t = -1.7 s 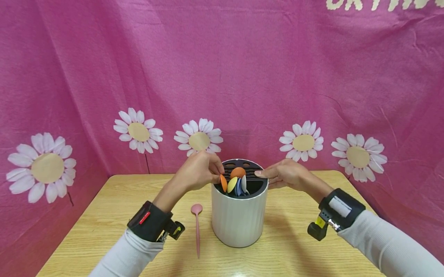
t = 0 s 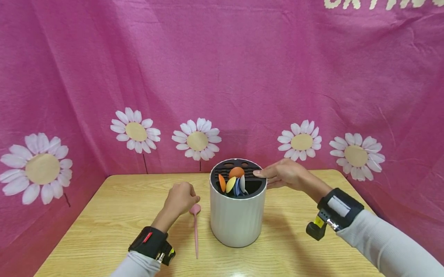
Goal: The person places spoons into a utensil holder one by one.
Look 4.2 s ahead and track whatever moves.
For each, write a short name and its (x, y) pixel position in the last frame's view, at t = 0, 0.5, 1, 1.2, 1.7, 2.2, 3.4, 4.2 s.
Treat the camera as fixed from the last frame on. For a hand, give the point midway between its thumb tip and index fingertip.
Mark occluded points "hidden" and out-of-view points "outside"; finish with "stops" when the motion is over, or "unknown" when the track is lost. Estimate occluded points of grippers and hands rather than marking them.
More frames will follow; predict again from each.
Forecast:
pink plastic spoon: (196, 225) (196, 225) (196, 225) (196, 225) (197, 226) (197, 212) (197, 213) (193, 204)
left hand: (200, 198) (200, 209) (200, 212) (200, 212) (200, 214) (198, 211) (198, 212) (197, 204)

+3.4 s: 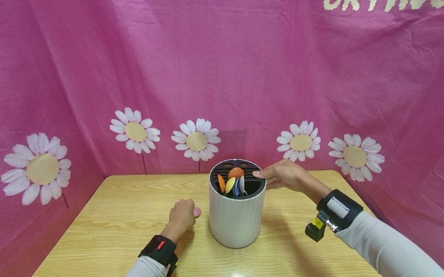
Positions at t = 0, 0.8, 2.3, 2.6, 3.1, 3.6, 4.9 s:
pink plastic spoon: (196, 213) (191, 205) (186, 174) (194, 165) (208, 153) (221, 143) (219, 163)
left hand: (196, 212) (195, 204) (193, 170) (203, 160) (216, 149) (224, 142) (221, 170)

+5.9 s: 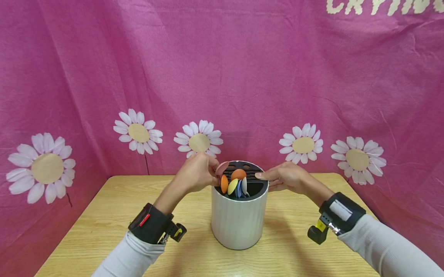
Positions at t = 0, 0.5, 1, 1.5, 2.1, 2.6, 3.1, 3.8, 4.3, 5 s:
left hand: (223, 180) (222, 181) (222, 180) (222, 181) (220, 180) (217, 166) (222, 173) stops

